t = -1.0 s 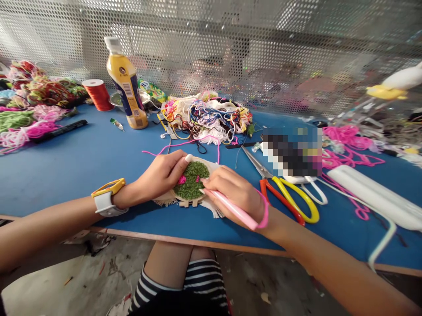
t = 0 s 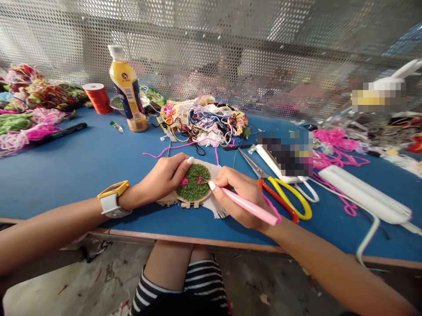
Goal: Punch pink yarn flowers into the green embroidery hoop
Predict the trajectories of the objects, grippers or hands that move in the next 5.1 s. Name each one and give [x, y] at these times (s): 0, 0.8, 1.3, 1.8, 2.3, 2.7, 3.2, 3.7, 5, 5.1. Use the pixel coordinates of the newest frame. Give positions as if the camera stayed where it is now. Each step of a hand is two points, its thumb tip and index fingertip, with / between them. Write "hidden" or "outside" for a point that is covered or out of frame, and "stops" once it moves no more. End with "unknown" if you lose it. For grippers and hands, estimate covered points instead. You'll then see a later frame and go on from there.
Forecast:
pink punch needle threaded with yarn: [245, 204] [261, 206] [251, 204] [258, 208] [241, 207] [239, 207] [242, 200] [252, 200] [242, 207] [242, 205]
right hand: [215, 185]/[222, 195] [220, 186]/[230, 197] [216, 186]/[223, 197] [218, 187]/[228, 199] [210, 187]/[216, 198] [203, 185]/[216, 200] [215, 189]/[223, 195] [217, 185]/[227, 197] [212, 187]/[220, 201] [209, 188]/[217, 201]

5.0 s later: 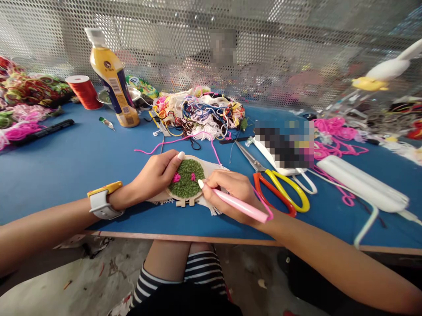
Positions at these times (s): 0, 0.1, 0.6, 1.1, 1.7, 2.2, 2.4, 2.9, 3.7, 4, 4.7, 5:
pink punch needle threaded with yarn: [237, 204] [238, 201] [225, 223] [248, 190] [240, 197] [236, 188] [241, 192] [250, 188] [248, 189] [251, 190] [249, 188] [257, 184]
left hand: [185, 155]/[174, 170] [186, 156]/[176, 171] [189, 164]/[189, 171] [185, 154]/[173, 169] [185, 154]/[174, 169] [187, 157]/[179, 171] [187, 154]/[176, 169] [187, 154]/[176, 169] stops
right hand: [206, 183]/[215, 197] [203, 184]/[211, 198] [194, 189]/[203, 201] [211, 178]/[224, 187] [207, 187]/[214, 193] [200, 183]/[209, 188] [209, 189]/[216, 188] [213, 186]/[221, 186] [209, 187]/[217, 187] [212, 184]/[221, 187] [206, 182]/[216, 188] [212, 178]/[220, 183]

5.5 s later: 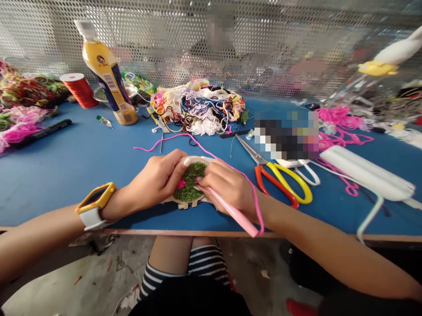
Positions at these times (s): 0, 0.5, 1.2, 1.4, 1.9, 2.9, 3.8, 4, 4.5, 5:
pink punch needle threaded with yarn: [230, 209] [255, 187] [243, 188] [247, 194] [241, 209] [246, 195] [251, 178] [249, 183] [240, 183] [241, 185]
left hand: [187, 162]/[187, 169] [186, 155]/[174, 170] [185, 158]/[179, 173] [186, 157]/[177, 172] [188, 166]/[189, 170] [185, 157]/[175, 172] stops
right hand: [200, 185]/[205, 194] [210, 176]/[223, 183] [199, 184]/[208, 187] [210, 182]/[212, 185] [207, 177]/[225, 193] [208, 183]/[213, 186] [208, 176]/[214, 184] [213, 179]/[204, 182] [206, 180]/[197, 185] [209, 175]/[215, 182]

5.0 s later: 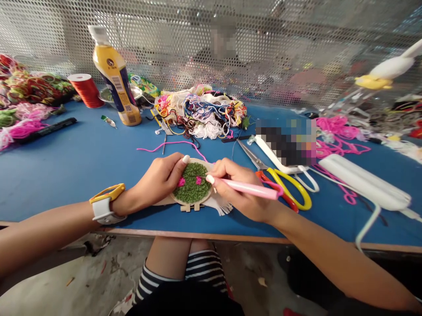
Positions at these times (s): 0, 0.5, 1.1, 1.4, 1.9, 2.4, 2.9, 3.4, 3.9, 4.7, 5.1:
pink punch needle threaded with yarn: [244, 188] [244, 193] [257, 193] [250, 201] [235, 210] [255, 211] [244, 216] [256, 226] [251, 223] [258, 228] [240, 227]
left hand: [189, 160]/[179, 175] [190, 162]/[182, 176] [189, 160]/[178, 175] [190, 161]/[180, 176] [191, 167]/[191, 175] [190, 163]/[183, 177] [190, 167]/[189, 176] stops
right hand: [212, 177]/[218, 185] [208, 181]/[210, 185] [222, 178]/[228, 188] [215, 183]/[221, 194] [205, 187]/[208, 196] [216, 194]/[219, 199] [211, 192]/[210, 199] [215, 193]/[217, 204] [213, 194]/[213, 205] [214, 199]/[218, 209] [207, 199]/[207, 208]

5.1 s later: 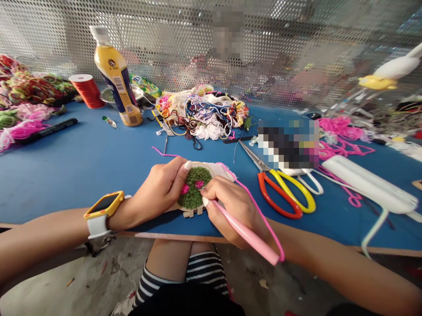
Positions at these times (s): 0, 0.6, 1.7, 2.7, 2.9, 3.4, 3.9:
pink punch needle threaded with yarn: [244, 231] [256, 206] [257, 203] [239, 206] [256, 208] [240, 222] [259, 219]
left hand: [191, 167]/[190, 177] [191, 164]/[187, 179] [191, 163]/[186, 178] [190, 163]/[180, 179] stops
right hand: [210, 201]/[209, 211] [212, 188]/[213, 195] [213, 190]/[226, 196] [205, 191]/[212, 196] [211, 193]/[226, 200] [204, 196]/[214, 209] [214, 199]/[227, 207]

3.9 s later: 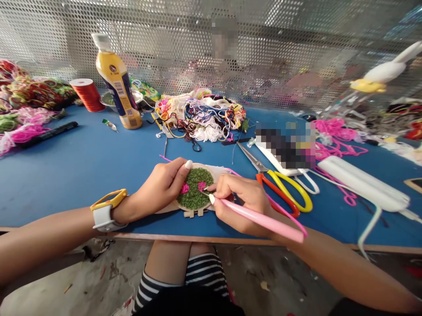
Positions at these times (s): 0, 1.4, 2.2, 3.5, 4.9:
pink punch needle threaded with yarn: [258, 219] [230, 252] [241, 252] [250, 248] [240, 224]
left hand: [192, 165]/[181, 181] [191, 170]/[191, 181] [192, 168]/[184, 182] [193, 170]/[188, 183] [193, 175]/[193, 184]
right hand: [214, 199]/[227, 207] [211, 216]/[209, 227] [213, 218]/[216, 221] [217, 210]/[223, 221] [199, 201]/[203, 196]

